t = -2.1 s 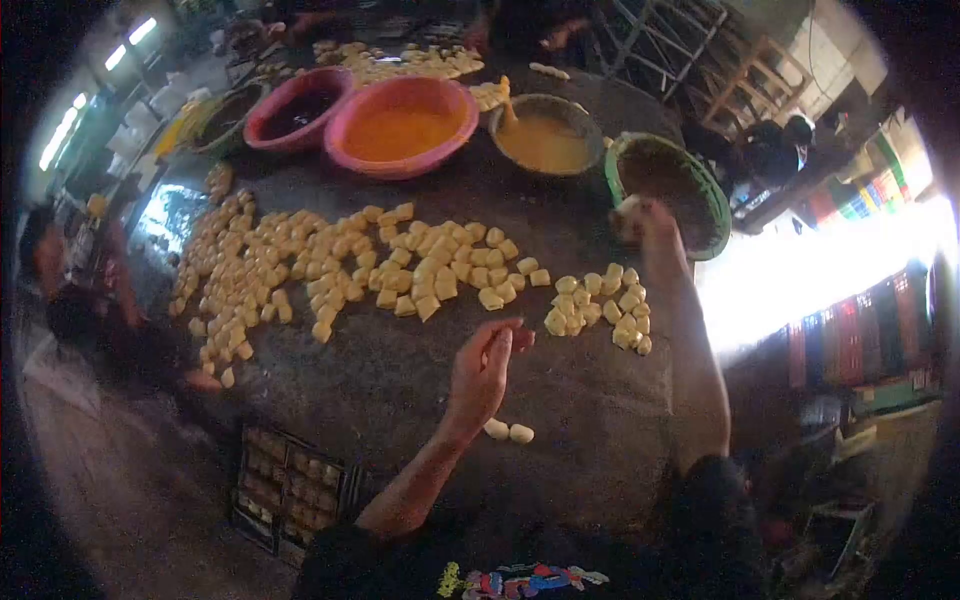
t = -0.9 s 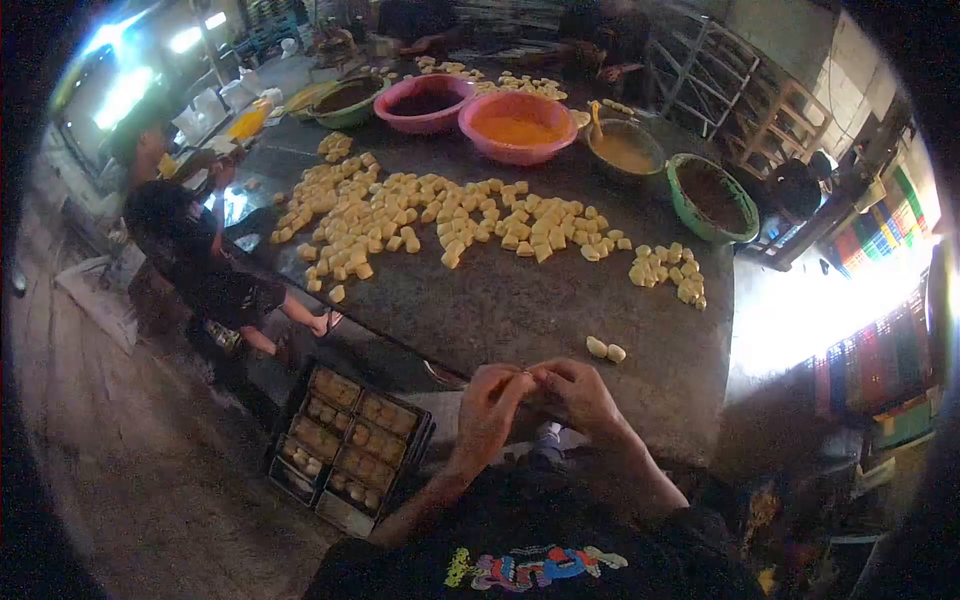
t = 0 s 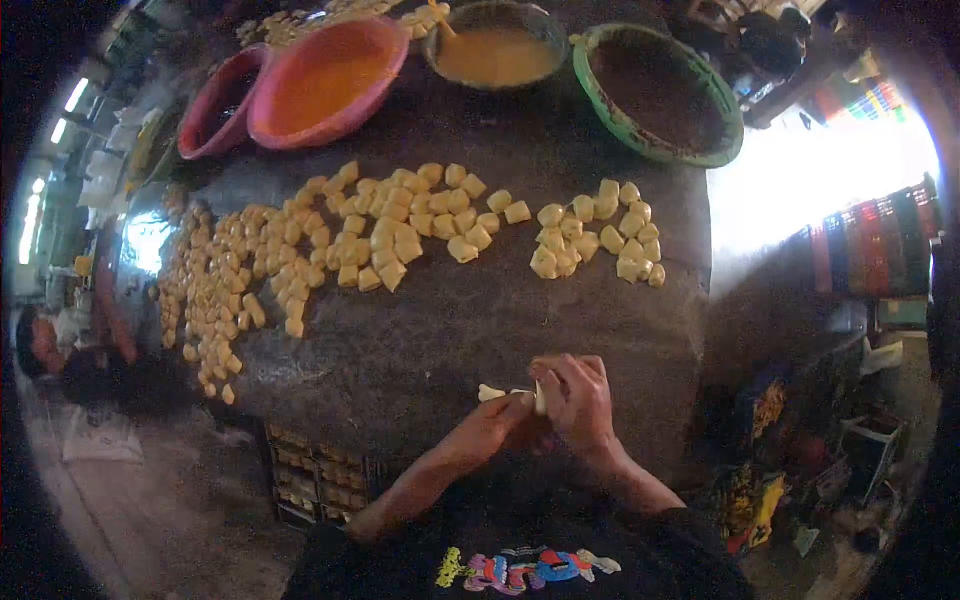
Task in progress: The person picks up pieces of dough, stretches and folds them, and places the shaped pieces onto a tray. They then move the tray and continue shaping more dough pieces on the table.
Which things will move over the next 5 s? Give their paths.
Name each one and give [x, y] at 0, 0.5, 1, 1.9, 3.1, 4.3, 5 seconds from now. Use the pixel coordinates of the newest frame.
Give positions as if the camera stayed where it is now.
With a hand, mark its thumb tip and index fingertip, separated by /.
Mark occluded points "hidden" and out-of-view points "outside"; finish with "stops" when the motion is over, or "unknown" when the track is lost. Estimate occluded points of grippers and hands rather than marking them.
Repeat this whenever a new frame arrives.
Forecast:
oval dough bun: [538, 397] [557, 382] hidden hidden [548, 400] stops
oval dough bun: hidden hidden hidden hidden [416, 414] [443, 475] [497, 370]
left hand: [532, 406]/[540, 409] [521, 380]/[531, 366] [340, 495]/[351, 481] [464, 451]/[451, 435] [379, 433]/[407, 413] [426, 486]/[446, 482] [453, 371]/[452, 349]
right hand: [540, 374]/[542, 362] [556, 392]/[563, 361] [510, 363]/[520, 330] [446, 436]/[439, 428] [406, 435]/[409, 411] [429, 494]/[421, 479] [505, 384]/[498, 361]

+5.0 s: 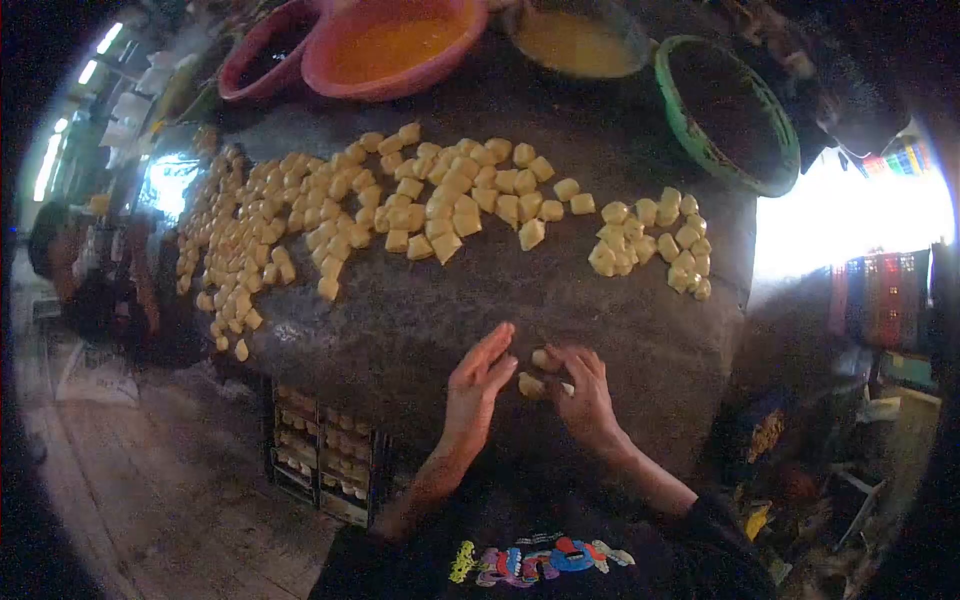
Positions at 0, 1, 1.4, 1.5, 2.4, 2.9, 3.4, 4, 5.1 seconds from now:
oval dough bun: [531, 234] [531, 163] [530, 129] [567, 38] [415, 453] [397, 513] [502, 463] [562, 379] hidden
left hand: [508, 357]/[506, 334] [508, 437]/[504, 422] [565, 289]/[536, 239] [538, 301]/[522, 265] [413, 441]/[432, 425] [375, 511]/[387, 486] [491, 466]/[499, 457] [541, 365]/[544, 344] [536, 376]/[522, 337]
right hand: [553, 376]/[550, 352] [494, 425]/[484, 410] [577, 121]/[567, 119] [561, 51]/[568, 51] [434, 475]/[410, 464] [412, 517]/[408, 496] [499, 462]/[501, 442] [573, 391]/[579, 368] [522, 370]/[505, 359]

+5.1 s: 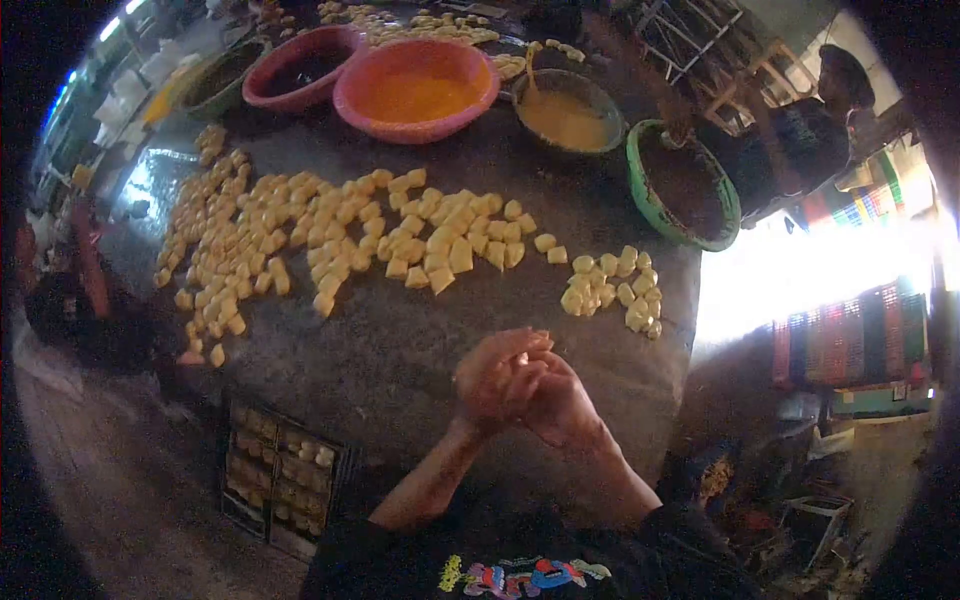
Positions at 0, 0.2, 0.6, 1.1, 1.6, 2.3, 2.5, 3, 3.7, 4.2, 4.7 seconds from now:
oval dough bun: [510, 410] [510, 410] [510, 410] [510, 410] [510, 410] [510, 410] [510, 410] [510, 410] [510, 410] [510, 410] [450, 456]
oval dough bun: [535, 414] [535, 414] [535, 414] [535, 414] [535, 414] [535, 414] [535, 414] [535, 414] [535, 414] [535, 414] [471, 466]
oval dough bun: [558, 418] [558, 418] [558, 418] [558, 418] [558, 418] [558, 418] [558, 418] [558, 418] [558, 418] [558, 418] [492, 478]
oval dough bun: [517, 394] [517, 394] [517, 394] [517, 394] [517, 394] [517, 394] [517, 394] [517, 394] [517, 394] [517, 394] [455, 442]
oval dough bun: hidden hidden [540, 399] [540, 399] [540, 399] [540, 399] [540, 399] [540, 399] [540, 399] [540, 399] [476, 458]
oval dough bun: [522, 360] [550, 313] [551, 131] [450, 372] [410, 466] [423, 515] [471, 485] [573, 407] [564, 407] hidden hidden
left hand: [541, 367]/[533, 334] [574, 326]/[541, 277] [504, 331]/[499, 311] [429, 371]/[454, 367] [402, 490]/[395, 462] [415, 518]/[436, 513] [471, 509]/[479, 499] [554, 428]/[549, 413] [474, 506]/[476, 495] [444, 545]/[446, 533] [370, 572]/[375, 561]
right hand: [527, 366]/[512, 358] [558, 273]/[541, 267] [539, 127]/[556, 125] [459, 385]/[450, 365] [419, 460]/[412, 443] [419, 513]/[416, 498] [471, 501]/[470, 485] [577, 415]/[582, 388] [572, 406]/[568, 383] [559, 402]/[561, 376] [449, 452]/[439, 450]

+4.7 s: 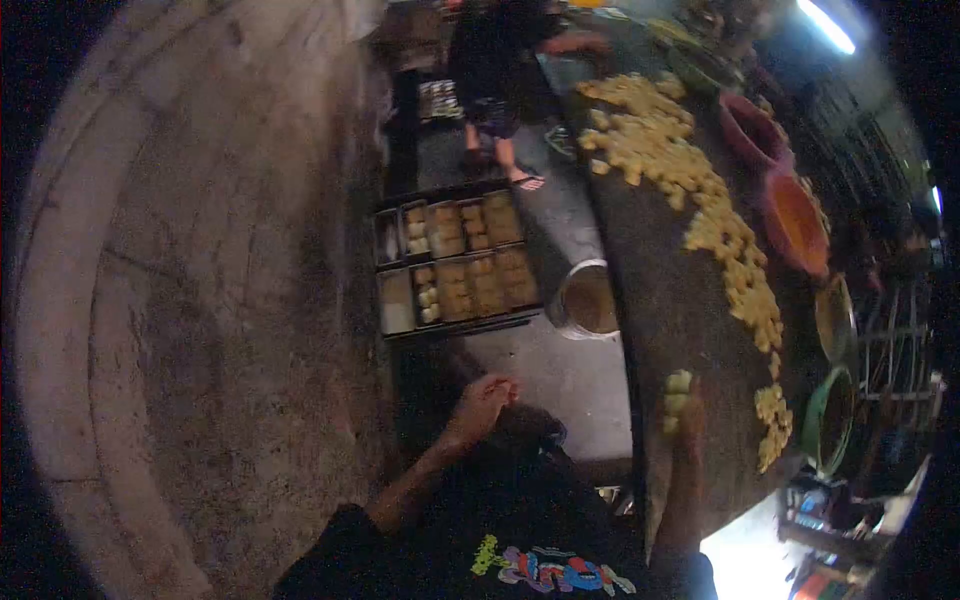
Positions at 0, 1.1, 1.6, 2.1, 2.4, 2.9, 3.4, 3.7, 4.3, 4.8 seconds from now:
oval dough bun: [674, 384] [390, 283] [390, 283] [390, 283] [390, 283] hidden hidden hidden hidden hidden
oval dough bun: [672, 403] hidden [392, 297] [392, 297] [392, 297] hidden hidden hidden hidden hidden
oval dough bun: [670, 424] hidden [393, 314] [393, 314] [393, 314] hidden hidden hidden hidden hidden
oval dough bun: [684, 381] [402, 281] [402, 281] [402, 281] [402, 281] hidden hidden hidden hidden hidden
oval dough bun: [682, 402] hidden [403, 296] [403, 296] [403, 296] hidden hidden hidden hidden hidden
left hand: [505, 385]/[514, 384] [349, 338]/[361, 343] [359, 346]/[369, 352] [354, 346]/[364, 348] [394, 351]/[401, 355] [583, 350]/[588, 348] [745, 356]/[740, 358] [676, 306]/[672, 312] [661, 311]/[662, 318] [702, 379]/[694, 377]
right hand: [692, 378]/[673, 374] [402, 316]/[403, 304] [409, 322]/[414, 308] [399, 329]/[399, 317] [453, 362]/[454, 353] [691, 446]/[717, 460] [687, 406]/[702, 382] [736, 448]/[754, 458] [762, 399]/[769, 404] [684, 395]/[691, 390]

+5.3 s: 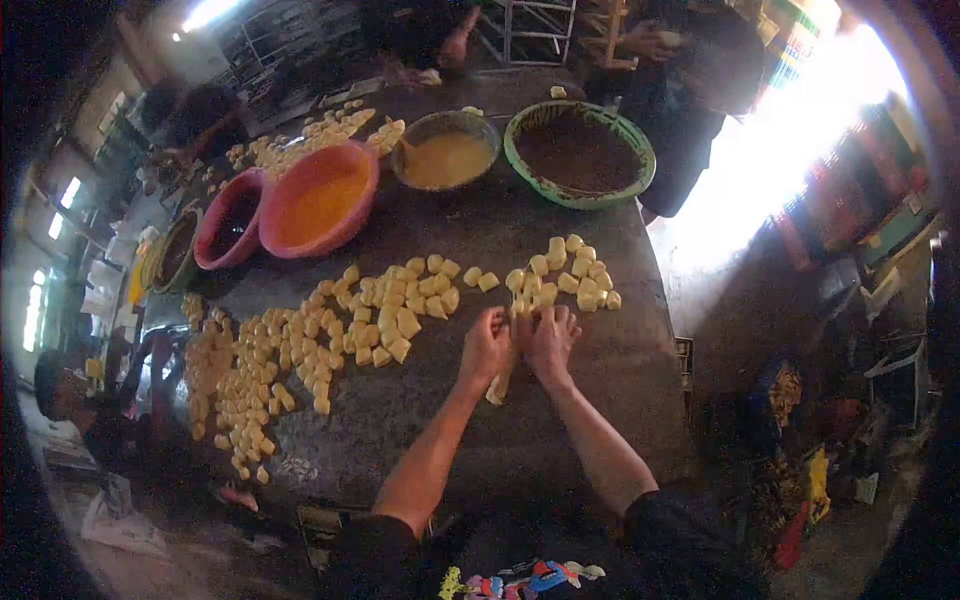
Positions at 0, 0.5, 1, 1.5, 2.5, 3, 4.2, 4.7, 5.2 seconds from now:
curled dough scrap: hidden hidden [604, 430] [609, 423] [618, 409] stops
ragged stretchy dough piece: [513, 337] [516, 367] [436, 423] [431, 453] [364, 427] [378, 445] stops
square dough piece: hidden hidden [473, 392] [473, 392] [473, 392] [425, 445] [504, 401] [492, 406] [389, 399]
soft pale dough piece: hidden hidden hidden hidden [395, 393] [404, 412] hidden [527, 443] [519, 440]
left hand: [508, 325]/[502, 315] [498, 350]/[499, 351] [421, 398]/[430, 400] [404, 420]/[425, 423] [375, 436]/[362, 435] [418, 438]/[400, 421] [384, 449]/[383, 437] [483, 418]/[478, 404] [432, 478]/[426, 465]
right hand: [530, 322]/[541, 315] [542, 372]/[532, 364] [619, 439]/[618, 429] [532, 438]/[534, 399] [469, 409]/[476, 377] [432, 456]/[425, 431] [488, 462]/[471, 450] [536, 459]/[531, 421] [526, 439]/[520, 429]

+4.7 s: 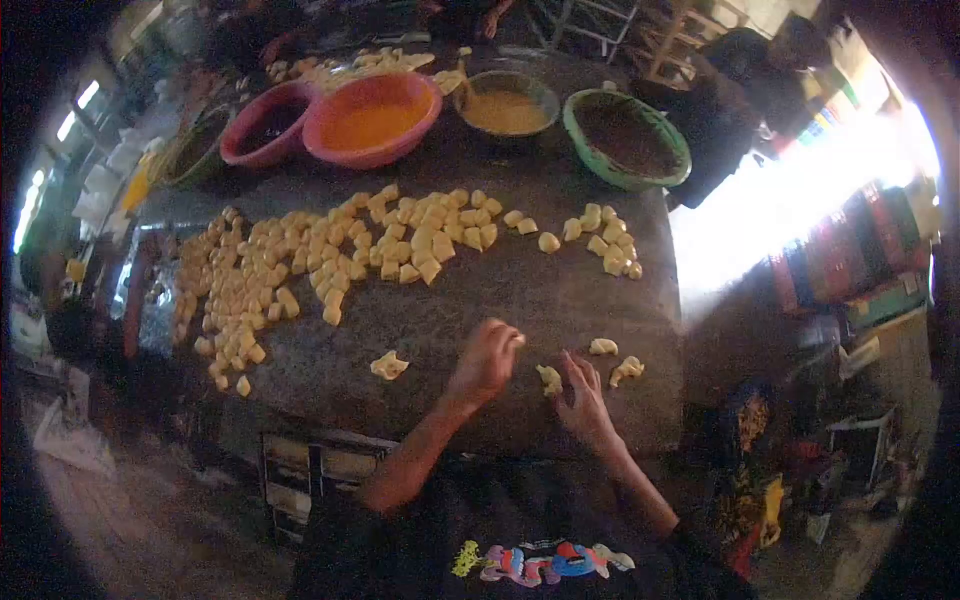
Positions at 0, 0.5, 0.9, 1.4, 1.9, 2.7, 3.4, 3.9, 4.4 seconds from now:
square dough piece: [514, 340] [409, 317] stops
soft pale dough piece: [549, 379] [540, 376] [589, 255] [624, 143] [598, 196] [480, 428] [526, 370] [526, 311] [488, 358]
left hand: [513, 345]/[511, 330] [468, 388]/[465, 372] [580, 324]/[578, 313] [604, 274]/[592, 258] [540, 246]/[550, 245] [478, 468]/[469, 449] [521, 368]/[527, 384] [524, 297]/[526, 294] [389, 410]/[392, 391]
right hand: [554, 398]/[558, 356] [550, 373]/[544, 365] [569, 333]/[562, 324] [620, 141]/[618, 144] [607, 181]/[596, 186] [492, 441]/[481, 432] [530, 353]/[533, 341] [537, 304]/[525, 304] [505, 387]/[499, 364]

